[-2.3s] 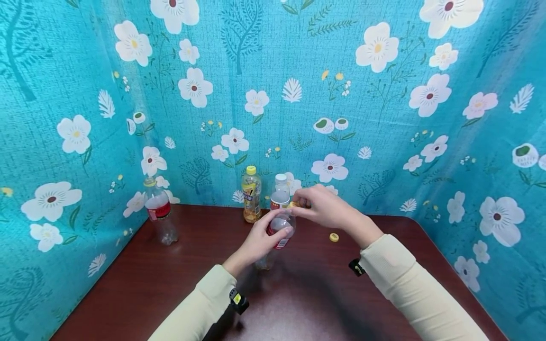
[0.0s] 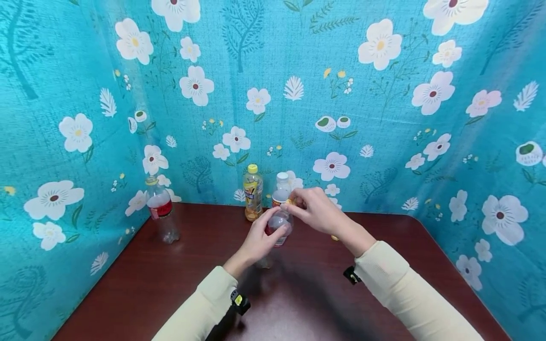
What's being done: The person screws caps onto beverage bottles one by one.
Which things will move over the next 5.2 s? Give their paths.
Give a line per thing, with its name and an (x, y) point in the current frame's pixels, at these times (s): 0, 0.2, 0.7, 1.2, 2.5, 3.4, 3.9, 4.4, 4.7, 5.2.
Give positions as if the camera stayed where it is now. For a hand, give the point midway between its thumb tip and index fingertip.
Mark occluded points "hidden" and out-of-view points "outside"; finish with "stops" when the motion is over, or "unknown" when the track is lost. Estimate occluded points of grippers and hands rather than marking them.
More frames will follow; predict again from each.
clear plastic bottle with red label: (275, 235) (275, 236) (275, 235) (271, 233) (269, 220) (267, 203) stops
orange-yellow bottle cap: (287, 205) (288, 205) (287, 205) (285, 205) (269, 188) (267, 173) stops
left hand: (290, 217) (290, 218) (291, 217) (290, 216) (276, 199) (272, 183) (252, 188) (197, 192) (161, 188) (158, 188)
right hand: (290, 207) (289, 209) (290, 208) (289, 205) (301, 198) (330, 218) (333, 216) (335, 225) (333, 225) (332, 236)

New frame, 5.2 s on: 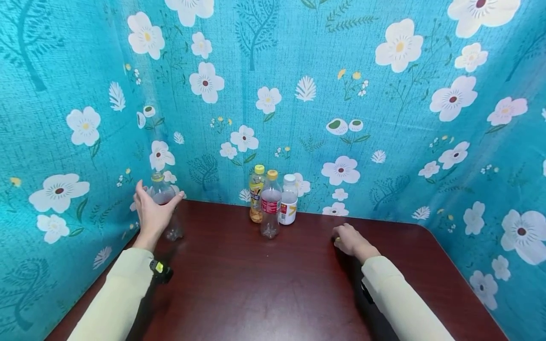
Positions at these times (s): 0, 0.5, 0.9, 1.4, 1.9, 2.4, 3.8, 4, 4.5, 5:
clear plastic bottle with red label: (166, 207) (167, 208) (182, 208) (204, 212) (219, 216) (221, 217) (250, 226) (251, 227) (260, 229) (271, 231)
yellow bottle cap: hidden hidden (342, 237) (339, 231) (332, 227) (329, 224) (326, 215) (325, 214) (320, 212) (316, 206)
left hand: (164, 186) (167, 189) (184, 190) (206, 193) (224, 197) (229, 198) (265, 208) (267, 208) (276, 209) (288, 213)
right hand: (339, 242) (343, 241) (344, 238) (341, 232) (334, 230) (330, 227) (326, 218) (324, 215) (322, 213) (317, 209)

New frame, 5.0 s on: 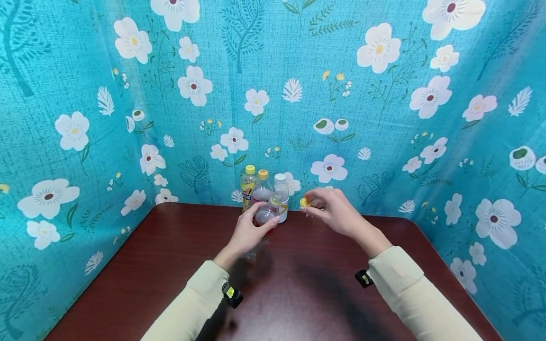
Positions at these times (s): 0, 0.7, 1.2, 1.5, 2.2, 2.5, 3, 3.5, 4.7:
clear plastic bottle with red label: (262, 228) (272, 231) (277, 232) stops
left hand: (278, 211) (289, 213) (295, 216) stops
right hand: (306, 206) (300, 202) (299, 204) (298, 205) (296, 206) (297, 207) (295, 200) (297, 206) (298, 206)

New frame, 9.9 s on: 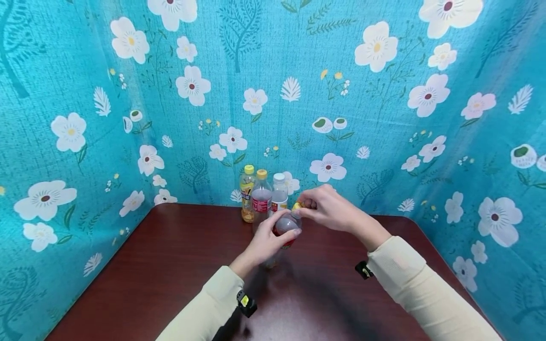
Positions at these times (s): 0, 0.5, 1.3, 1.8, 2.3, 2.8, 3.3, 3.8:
clear plastic bottle with red label: (283, 236) (281, 235) (282, 234) (282, 236) (281, 233) (281, 233) (272, 232) (238, 210)
yellow bottle cap: (297, 207) (294, 207) (295, 205) (296, 208) (295, 204) (294, 205) (285, 204) (239, 179)
left hand: (301, 221) (299, 219) (300, 218) (300, 221) (299, 218) (297, 218) (287, 215) (246, 191)

